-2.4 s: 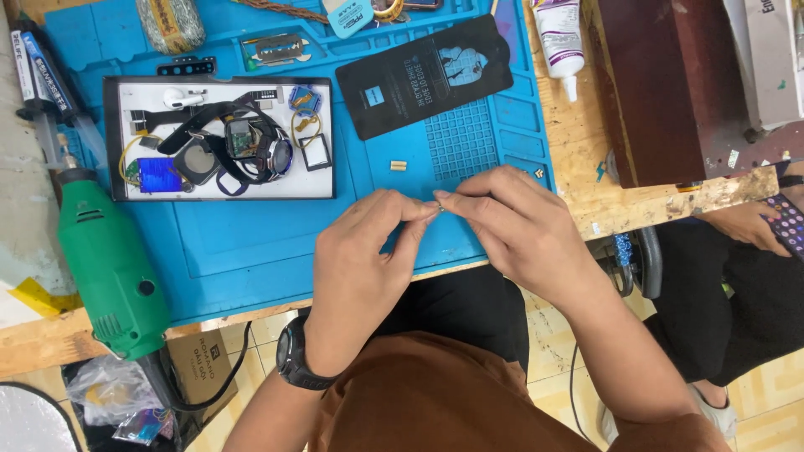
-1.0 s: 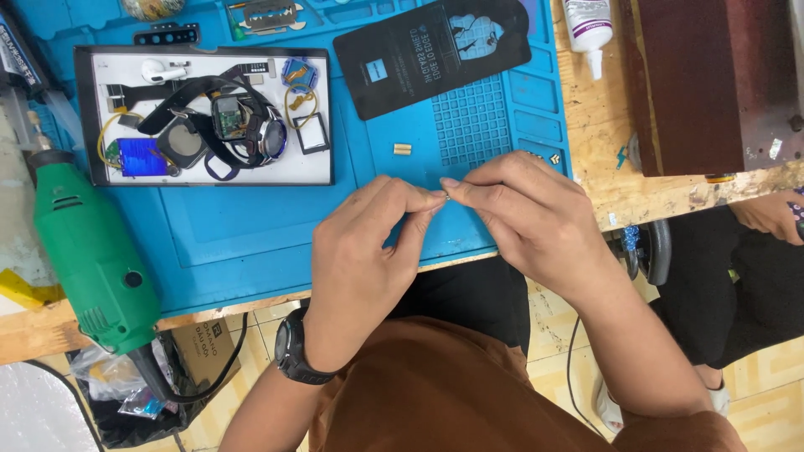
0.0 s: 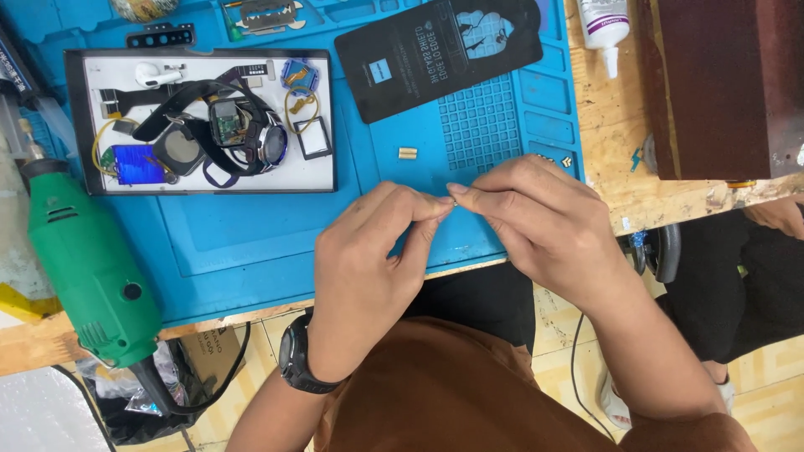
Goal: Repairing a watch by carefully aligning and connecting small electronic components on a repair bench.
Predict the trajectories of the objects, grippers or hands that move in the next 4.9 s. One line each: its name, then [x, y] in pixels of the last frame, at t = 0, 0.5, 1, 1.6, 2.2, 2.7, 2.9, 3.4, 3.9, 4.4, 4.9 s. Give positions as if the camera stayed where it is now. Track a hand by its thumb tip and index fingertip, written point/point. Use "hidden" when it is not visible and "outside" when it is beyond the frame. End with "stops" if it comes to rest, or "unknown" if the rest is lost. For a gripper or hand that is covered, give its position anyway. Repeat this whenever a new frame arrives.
small gold cylindrical pin: [454, 202] [450, 203] [452, 202] [451, 202] [453, 201] [467, 211] [473, 215] [478, 215] [475, 211] [477, 217] [478, 220]
left hand: [440, 206]/[440, 219] [438, 208]/[436, 221] [437, 206]/[436, 225] [434, 206]/[436, 223] [441, 205]/[438, 220] [452, 205]/[457, 215] [456, 206]/[458, 216] [462, 214]/[460, 221] [460, 221]/[459, 225] [462, 230]/[465, 224] [459, 228]/[457, 217]
right hand: [476, 198]/[456, 192] [475, 196]/[452, 192] [475, 196]/[453, 191] [471, 197]/[452, 190] [473, 198]/[454, 190] [504, 209]/[479, 194] [512, 220]/[482, 203] [514, 222]/[483, 206] [506, 217]/[485, 203] [510, 229]/[483, 211] [516, 238]/[495, 227]

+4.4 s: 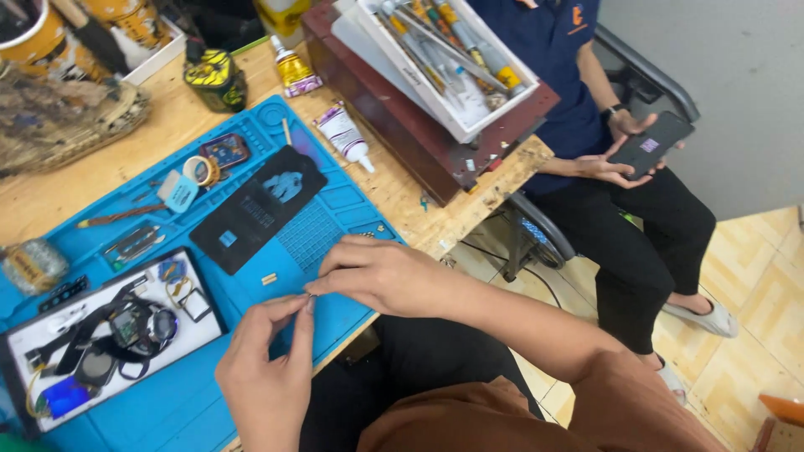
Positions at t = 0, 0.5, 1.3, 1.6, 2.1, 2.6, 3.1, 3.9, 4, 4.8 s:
left hand: [306, 309]/[307, 304] [310, 308]/[305, 302] [292, 304]/[294, 304] [291, 302]/[293, 303] [279, 303]/[291, 302] [280, 302]/[290, 304] [284, 301]/[293, 304] stops
right hand: [332, 291]/[310, 289] [334, 295]/[323, 295] [311, 288]/[306, 296] stops

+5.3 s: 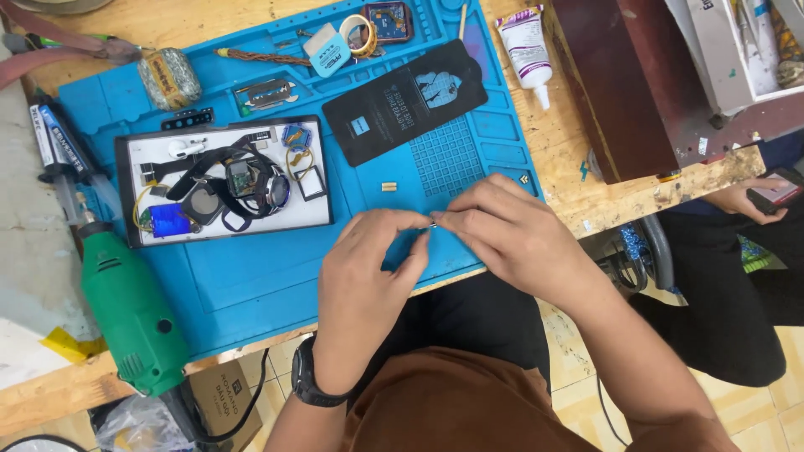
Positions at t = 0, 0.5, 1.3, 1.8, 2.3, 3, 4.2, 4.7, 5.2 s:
small gold cylindrical pin: [432, 225] [442, 232] [442, 232] [442, 232] [442, 232] [541, 222] hidden hidden hidden
thin silver razor blade piece: hidden [428, 226] [425, 227] [429, 196] [433, 196] stops
left hand: [422, 235]/[426, 229] [438, 239]/[426, 214] [433, 238]/[440, 224] [418, 244]/[418, 216] [419, 242]/[420, 217] [439, 236]/[438, 243] outside unknown
right hand: [447, 229]/[437, 221] [452, 226]/[436, 220] [456, 232]/[448, 237] [449, 202]/[434, 194] [466, 224]/[464, 223] [542, 232]/[546, 223] unknown

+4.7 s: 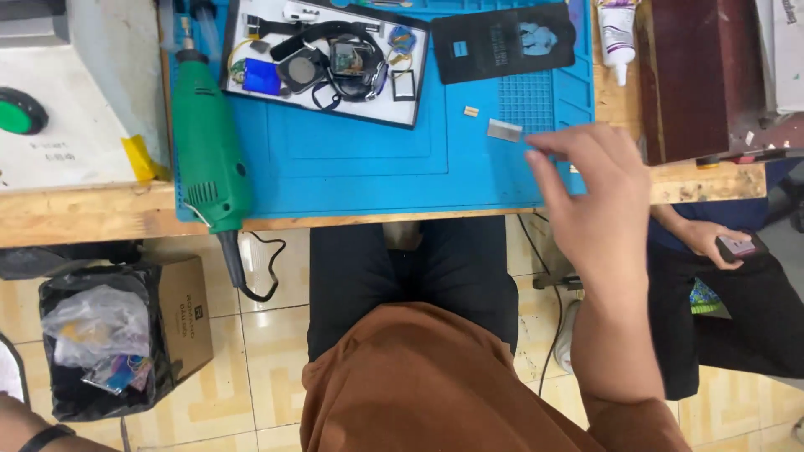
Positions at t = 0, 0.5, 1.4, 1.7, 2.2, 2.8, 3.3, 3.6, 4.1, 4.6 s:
pair of joined gold cylindrical pins: [471, 112] [464, 102] hidden hidden [420, 118] [433, 137] [493, 141] stops
thin silver razor blade piece: [504, 129] [508, 125] [515, 118] [543, 159] [495, 167] [511, 311] [504, 147] [495, 149] stops
right hand: [530, 148]/[526, 140] [472, 107]/[483, 97] [530, 120]/[535, 104] [564, 148]/[562, 150] [500, 183]/[504, 185] [539, 271]/[515, 278] [520, 132]/[516, 120] [514, 125]/[508, 117] stops

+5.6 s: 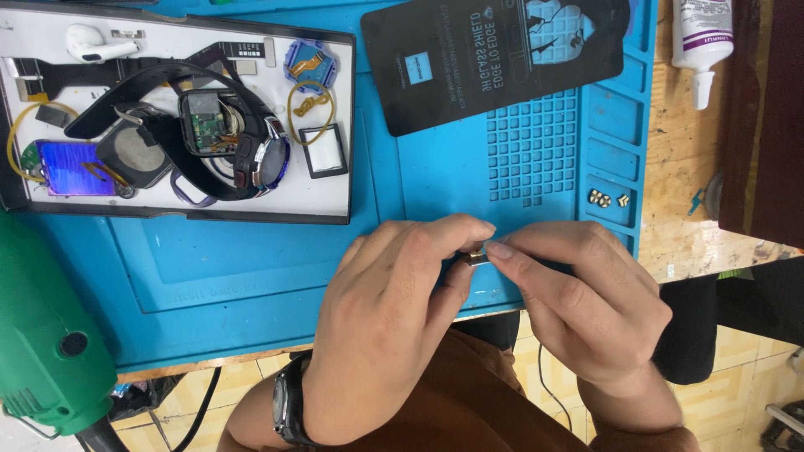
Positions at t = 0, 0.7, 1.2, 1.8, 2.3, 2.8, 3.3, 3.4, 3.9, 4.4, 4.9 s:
pair of joined gold cylindrical pins: [476, 254] [477, 256] [478, 256] [477, 257] [477, 258] [474, 259] [474, 267] [472, 267] [466, 271] stops
thin silver razor blade piece: [480, 262] [480, 264] [481, 263] [480, 263] [480, 265] [475, 269] stops
left hand: [465, 262]/[479, 232] [466, 265]/[479, 234] [466, 266]/[478, 232] [466, 266]/[477, 233] [464, 266]/[476, 234] [465, 268]/[473, 238] [464, 273]/[454, 257] [464, 272]/[451, 260] [463, 273]/[446, 271] [460, 272]/[444, 275] [464, 278]/[451, 269]
right hand: [514, 253]/[495, 253] [515, 247]/[493, 255] [515, 250]/[495, 256] [514, 254]/[494, 255] [513, 251]/[493, 255] [504, 254]/[488, 257] [503, 256]/[486, 259] [501, 258]/[486, 261] stops

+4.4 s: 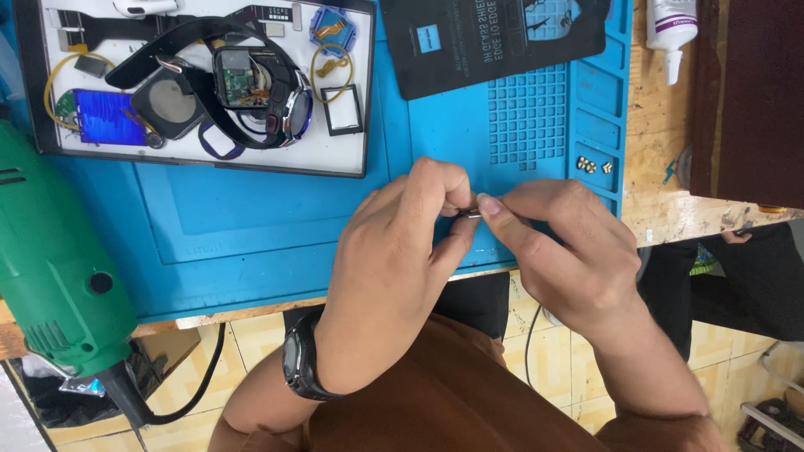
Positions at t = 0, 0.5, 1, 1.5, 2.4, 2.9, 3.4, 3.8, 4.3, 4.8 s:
pair of joined gold cylindrical pins: [474, 211] [476, 211] [488, 211] [499, 211] stops
left hand: [467, 218]/[457, 209] [472, 221]/[463, 204] [478, 220]/[487, 218] [479, 208]/[486, 227] [486, 207]/[486, 225] stops
right hand: [503, 204]/[486, 204] [505, 204]/[488, 209] [511, 206]/[501, 208] [518, 200]/[510, 204] [517, 198]/[509, 203] [515, 197]/[509, 205] [514, 200]/[511, 206] [511, 204]/[512, 207] [521, 202]/[510, 202] [509, 201]/[507, 208]

